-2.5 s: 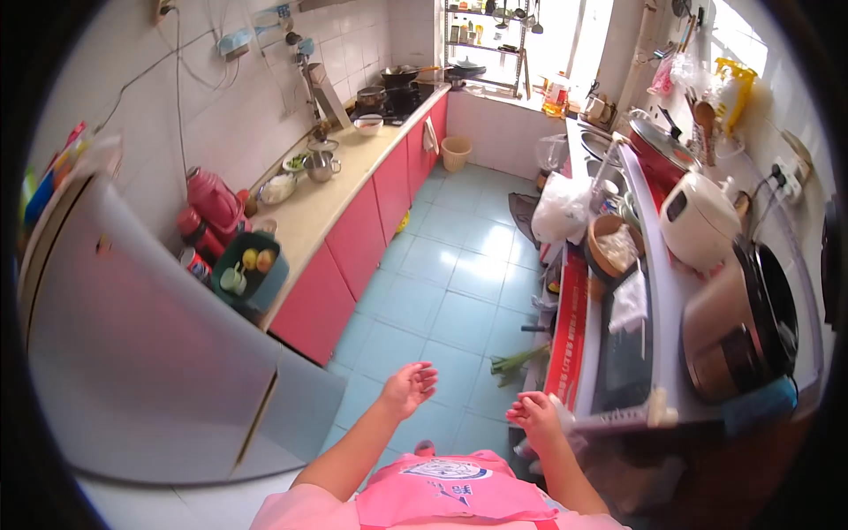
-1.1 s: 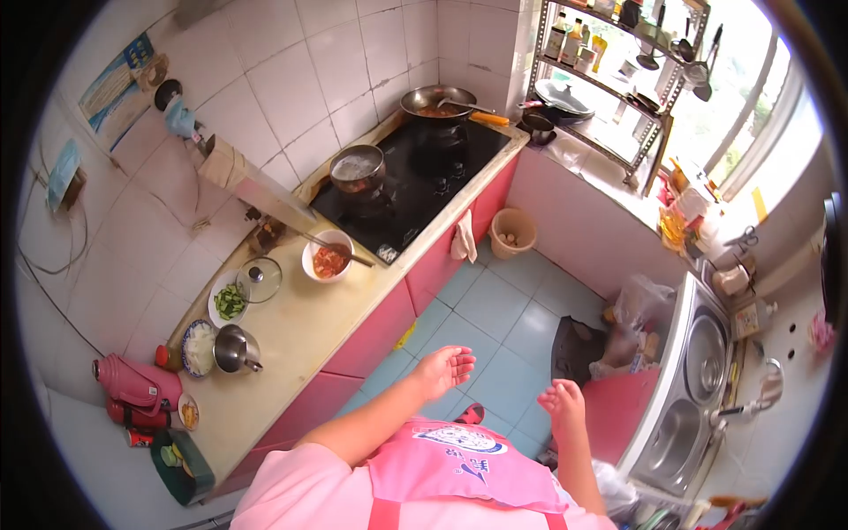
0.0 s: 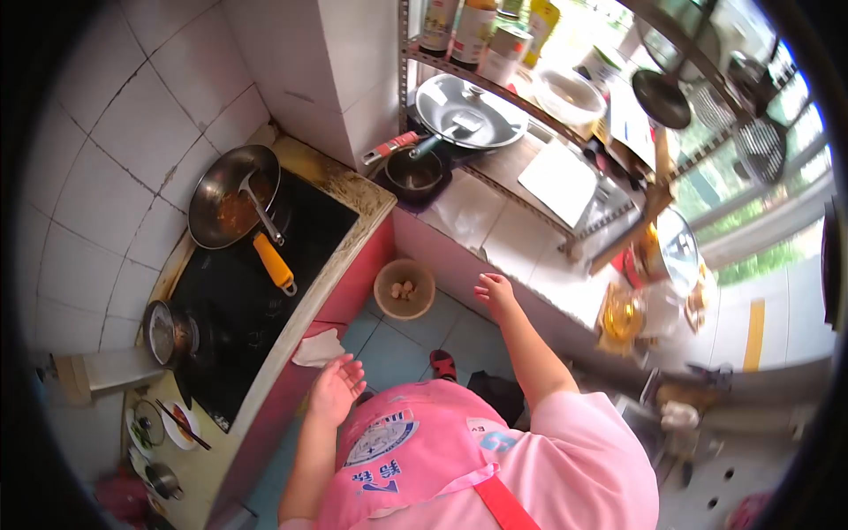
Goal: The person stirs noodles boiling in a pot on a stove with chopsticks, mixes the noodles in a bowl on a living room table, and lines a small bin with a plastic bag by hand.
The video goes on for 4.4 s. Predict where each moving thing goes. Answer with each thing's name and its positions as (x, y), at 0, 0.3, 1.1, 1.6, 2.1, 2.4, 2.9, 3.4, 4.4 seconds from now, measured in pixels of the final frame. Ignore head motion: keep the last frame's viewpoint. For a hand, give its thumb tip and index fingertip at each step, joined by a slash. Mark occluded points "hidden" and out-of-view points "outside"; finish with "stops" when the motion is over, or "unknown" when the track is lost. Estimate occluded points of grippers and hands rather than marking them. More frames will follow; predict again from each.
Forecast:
translucent white plastic bag: (464, 211) (464, 211) (434, 290) (351, 387) (304, 525) outside outside outside outside
left hand: (336, 364)/(350, 360) (364, 347)/(375, 342) (408, 315)/(400, 286) (326, 429)/(326, 421) outside outside outside outside unknown
right hand: (481, 276)/(482, 276) (474, 218)/(481, 223) (449, 271)/(456, 279) (359, 394)/(351, 375) outside outside outside outside unknown

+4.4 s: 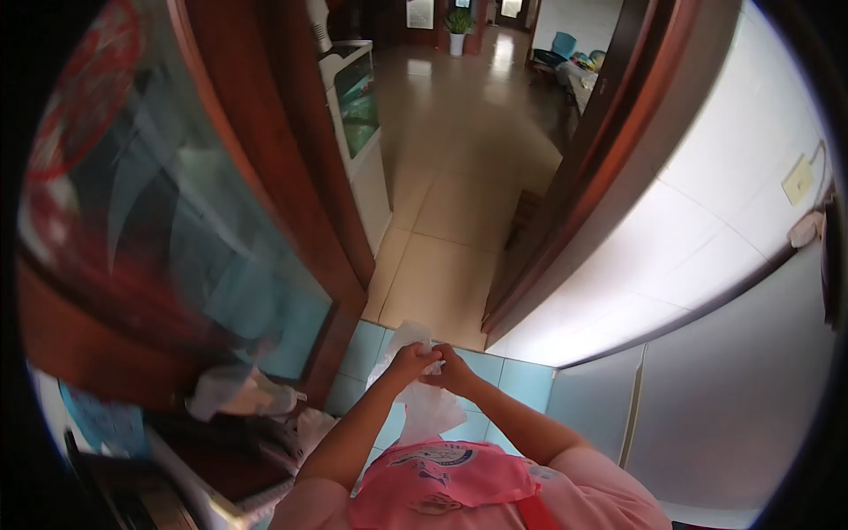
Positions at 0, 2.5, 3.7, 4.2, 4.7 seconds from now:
translucent white plastic bag: (421, 391) (519, 48) (555, 27) (553, 31) (564, 32)
left hand: (437, 355)/(432, 357) (505, 47)/(507, 48) (545, 27)/(546, 27) (547, 30)/(547, 30) (561, 30)/(563, 31)
right hand: (420, 380)/(431, 353) (529, 44)/(528, 44) (553, 29)/(556, 28) (556, 32)/(557, 32) (564, 32)/(566, 33)

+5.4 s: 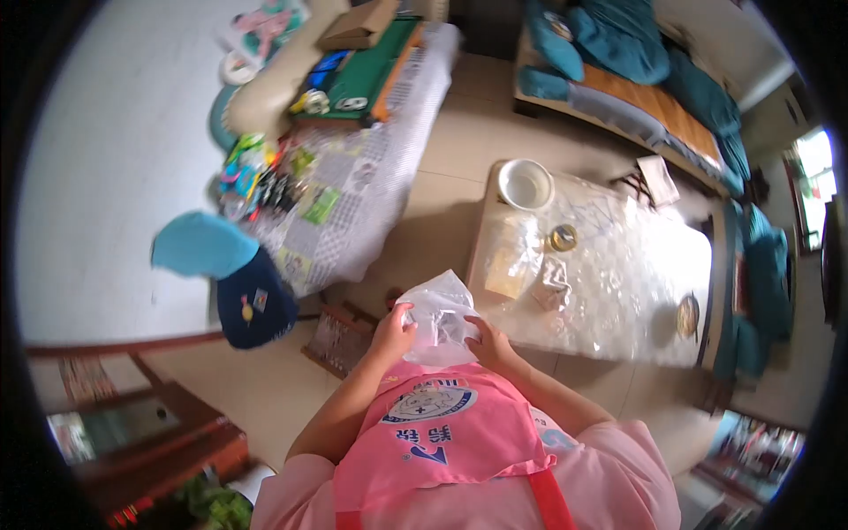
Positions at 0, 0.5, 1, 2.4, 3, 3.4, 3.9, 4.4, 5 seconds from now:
translucent white plastic bag: (439, 319) (418, 208) (509, 142) (547, 165) (553, 164) (542, 172) (544, 158) (546, 138) (547, 149)
small white round bin: (525, 185) (525, 185) (525, 185) (525, 185) (525, 185) (525, 190) (527, 179) (532, 161) (534, 172)
left hand: (416, 323)/(411, 305) (397, 211)/(399, 188) (479, 135)/(482, 116) (566, 150)/(566, 148) (554, 160)/(563, 164) (548, 160)/(555, 163) (547, 139)/(547, 142) (553, 145)/(561, 146) (515, 135)/(516, 134)
right hand: (468, 339)/(468, 315) (432, 233)/(440, 223) (520, 173)/(526, 169) (562, 187)/(567, 184) (556, 174)/(559, 172) (550, 192)/(555, 195) (561, 175)/(565, 177) (550, 171)/(553, 175) (546, 173)/(548, 178)

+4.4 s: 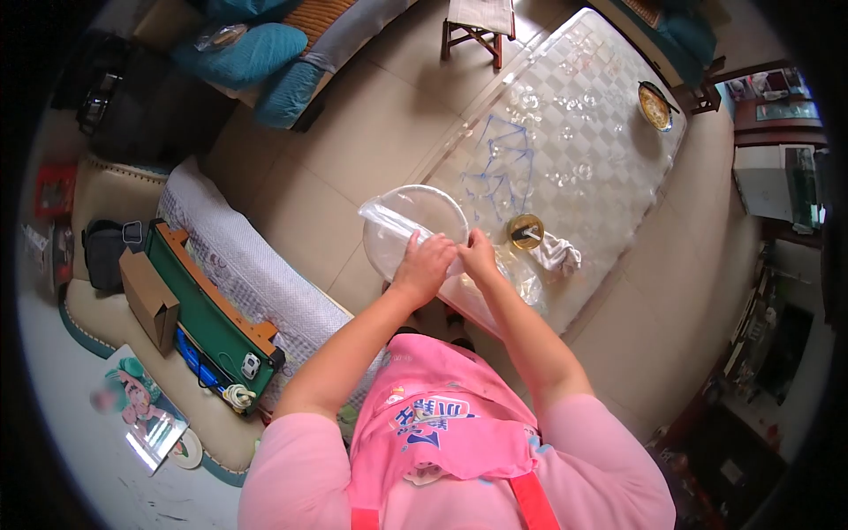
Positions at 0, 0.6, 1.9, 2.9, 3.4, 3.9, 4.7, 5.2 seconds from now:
translucent white plastic bag: (412, 235) (431, 239) (420, 282) (423, 271) (423, 274) (429, 295) (429, 233) (426, 229)
small white round bin: (417, 235) (433, 240) (423, 282) (427, 273) (430, 275) (431, 297) (434, 234) (432, 230)
left hand: (442, 259)/(450, 245) (396, 298)/(395, 294) (369, 252)/(365, 253) (434, 278)/(443, 254) (447, 290)/(453, 251) (422, 321)/(421, 300) (410, 271)/(405, 256) (416, 224)/(442, 229)
right hand: (458, 244)/(465, 241) (464, 264)/(468, 259) (460, 300)/(463, 291) (464, 294)/(466, 285) (466, 298)/(469, 288) (466, 313)/(469, 303) (461, 249)/(473, 237) (422, 242)/(419, 231)

